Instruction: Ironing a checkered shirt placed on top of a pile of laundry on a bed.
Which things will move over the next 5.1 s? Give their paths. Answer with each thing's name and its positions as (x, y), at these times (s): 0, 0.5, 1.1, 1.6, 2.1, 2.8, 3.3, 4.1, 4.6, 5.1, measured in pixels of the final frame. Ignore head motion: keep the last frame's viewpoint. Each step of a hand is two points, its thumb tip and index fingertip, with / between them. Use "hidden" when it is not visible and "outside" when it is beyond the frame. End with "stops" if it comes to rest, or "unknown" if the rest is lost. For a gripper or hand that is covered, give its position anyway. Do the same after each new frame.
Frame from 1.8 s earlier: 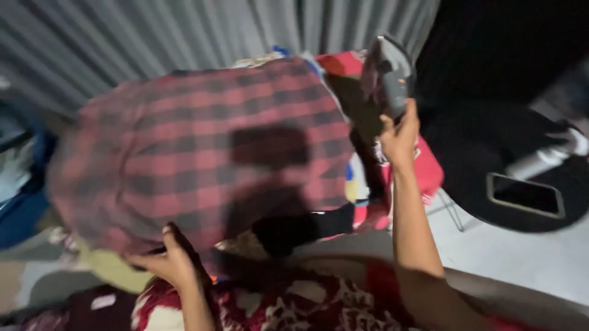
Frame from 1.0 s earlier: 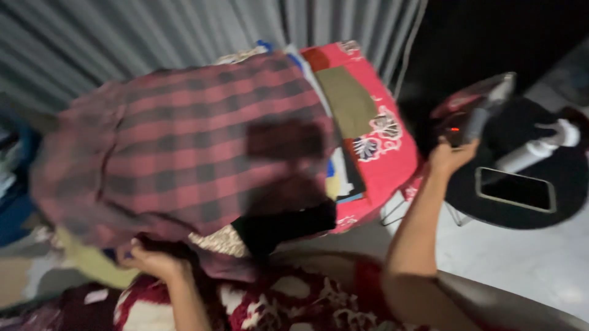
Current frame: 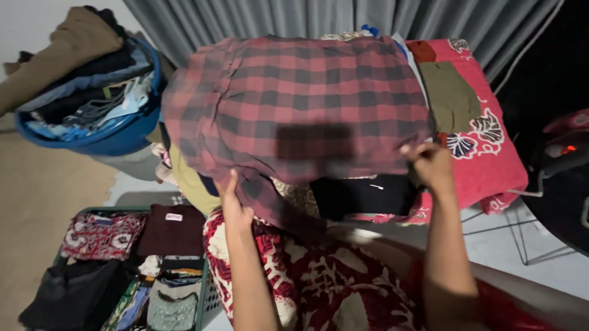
red and black checkered shirt: (296, 110) (266, 55) (331, 121) (322, 124) (302, 119) (300, 118) (308, 116) (326, 121) (330, 119) (323, 125)
left hand: (232, 172)/(220, 163) (155, 89)/(139, 77) (251, 203)/(217, 192) (212, 172)/(207, 177) (216, 175)/(208, 172) (197, 178)/(203, 182) (211, 163)/(200, 155) (302, 197)/(313, 165) (314, 202)/(308, 164) (283, 132)/(270, 108)

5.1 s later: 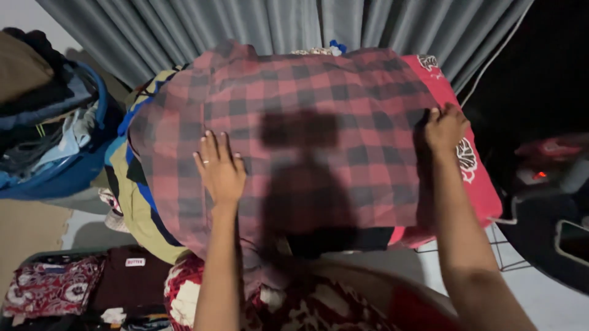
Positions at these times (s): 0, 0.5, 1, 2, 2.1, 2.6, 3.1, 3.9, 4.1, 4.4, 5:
red and black checkered shirt: (285, 145) (284, 148) (284, 146) (291, 147) (290, 146) (296, 143) (296, 146) (306, 141) (302, 147) stops
clothes iron: (557, 167) (557, 167) (557, 167) (557, 167) (557, 167) (557, 167) (557, 167) (557, 167) (557, 167) (579, 153) (523, 131)
left hand: (241, 158)/(224, 133) (214, 147)/(208, 132) (213, 145)/(207, 132) (214, 142)/(212, 133) (214, 140)/(213, 133) (210, 139)/(212, 136) (223, 143)/(225, 133) (331, 172)/(322, 145) (388, 188)/(384, 160) (411, 210)/(414, 180) (405, 223)/(414, 211)
right hand: (432, 107)/(443, 102) (434, 111)/(441, 108) (434, 118)/(445, 123) (444, 116)/(450, 105) (440, 117)/(444, 106) (457, 111)/(453, 105) (443, 128)/(439, 112) (451, 145)/(464, 130) (493, 167)/(504, 163) (537, 174)/(579, 188) (530, 142)/(545, 137)

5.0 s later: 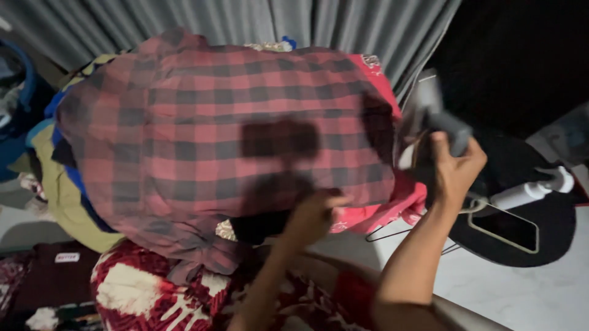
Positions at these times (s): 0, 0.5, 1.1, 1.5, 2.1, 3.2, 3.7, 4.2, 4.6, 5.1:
red and black checkered shirt: (225, 138) (240, 130) (244, 131) (242, 141) (231, 139) (232, 141) (228, 143) (225, 141) (236, 148) (226, 148)
clothes iron: (429, 124) (336, 163) (368, 137) (298, 184) (220, 169) (190, 177) (274, 182) (288, 153) (136, 167) (151, 175)
left hand: (335, 212)/(343, 200) (152, 191)/(101, 200) (116, 200)/(107, 209) (97, 175)/(90, 182) (86, 177)/(83, 184) (84, 179)/(83, 185) (83, 179)/(83, 186) (78, 176)/(71, 182) (78, 185)/(85, 190) (74, 185)/(81, 193)
right hand: (435, 134)/(448, 130) (321, 167)/(342, 145) (358, 143)/(392, 138) (285, 203)/(305, 179) (202, 183)/(231, 163) (173, 192)/(200, 170) (253, 192)/(283, 175) (270, 153)/(313, 149) (107, 168)/(147, 149) (113, 171)/(149, 155)

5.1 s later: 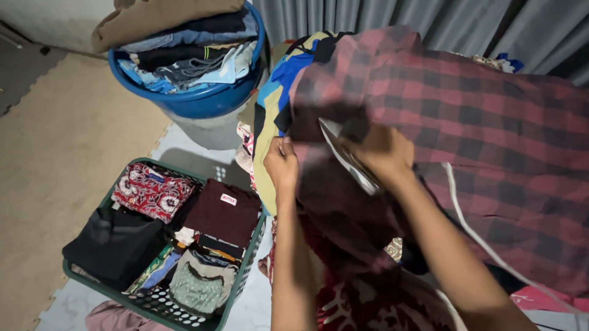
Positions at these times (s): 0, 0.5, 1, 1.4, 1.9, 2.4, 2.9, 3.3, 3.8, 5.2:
red and black checkered shirt: (442, 156) (448, 147) (445, 155) (442, 156) (433, 155) (430, 162) (443, 153) (440, 154) (438, 161) (452, 151)
clothes iron: (354, 154) (371, 151) (326, 124) (324, 150) (316, 168) (338, 152) (383, 173) (404, 147) (401, 143) (495, 201)
left hand: (286, 138)/(286, 146) (302, 163)/(295, 161) (305, 175)/(303, 173) (298, 195)/(283, 183) (287, 189)/(262, 185) (282, 192)/(260, 188) (292, 165)/(255, 152) (293, 130)/(282, 132) (293, 131)/(281, 129) (390, 238)/(374, 176)
right hand: (340, 141)/(367, 136) (360, 158)/(390, 143) (317, 130)/(345, 115) (312, 159)/(335, 135) (299, 176)/(321, 156) (323, 159)/(348, 144) (375, 176)/(399, 159) (386, 141)/(421, 137) (383, 134)/(415, 126) (482, 202)/(522, 198)

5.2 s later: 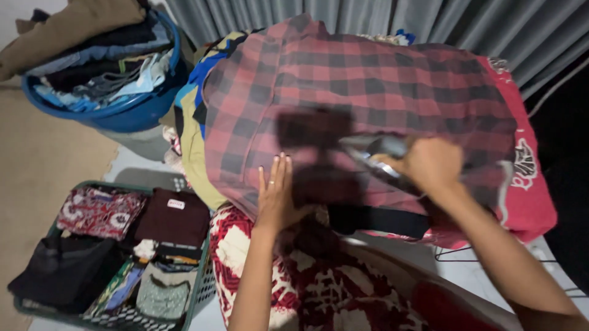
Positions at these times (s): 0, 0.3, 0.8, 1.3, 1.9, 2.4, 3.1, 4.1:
clothes iron: (388, 159) (357, 186) (338, 195) (433, 189) (484, 180) (504, 176) (466, 201) (409, 192)
left hand: (313, 211)/(286, 158) (288, 220)/(267, 172) (290, 214)/(262, 170) (291, 213)/(263, 168) (414, 206)/(424, 180) (464, 230)/(477, 215) (336, 211)/(338, 200) (318, 192)/(311, 169)
right hand: (377, 162)/(410, 152) (345, 197)/(364, 188) (327, 202)/(346, 193) (419, 202)/(449, 186) (477, 186)/(506, 169) (503, 175)/(537, 166) (449, 212)/(468, 197) (392, 202)/(410, 191)

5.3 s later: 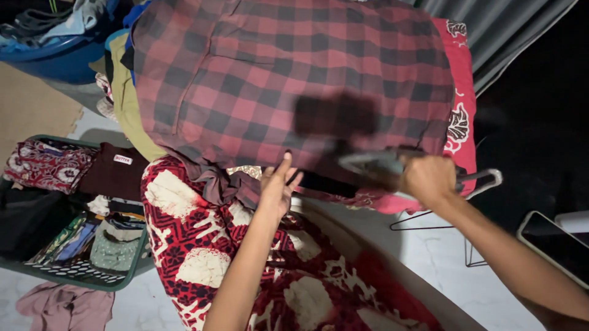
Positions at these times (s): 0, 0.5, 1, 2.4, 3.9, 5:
red and black checkered shirt: (290, 85) (290, 91) (292, 91) (281, 94) stops
clothes iron: (387, 169) (363, 147) (337, 143) (391, 155) (301, 104) (346, 100)
left hand: (286, 158)/(278, 167) (292, 168)/(296, 176) (288, 170)/(286, 179) (327, 146)/(315, 117) (214, 95)/(201, 74) (234, 86)/(218, 62)
right hand: (386, 177)/(403, 162) (350, 150)/(376, 136) (322, 152)/(342, 136) (379, 157)/(409, 149) (289, 109)/(309, 91) (329, 93)/(365, 91)

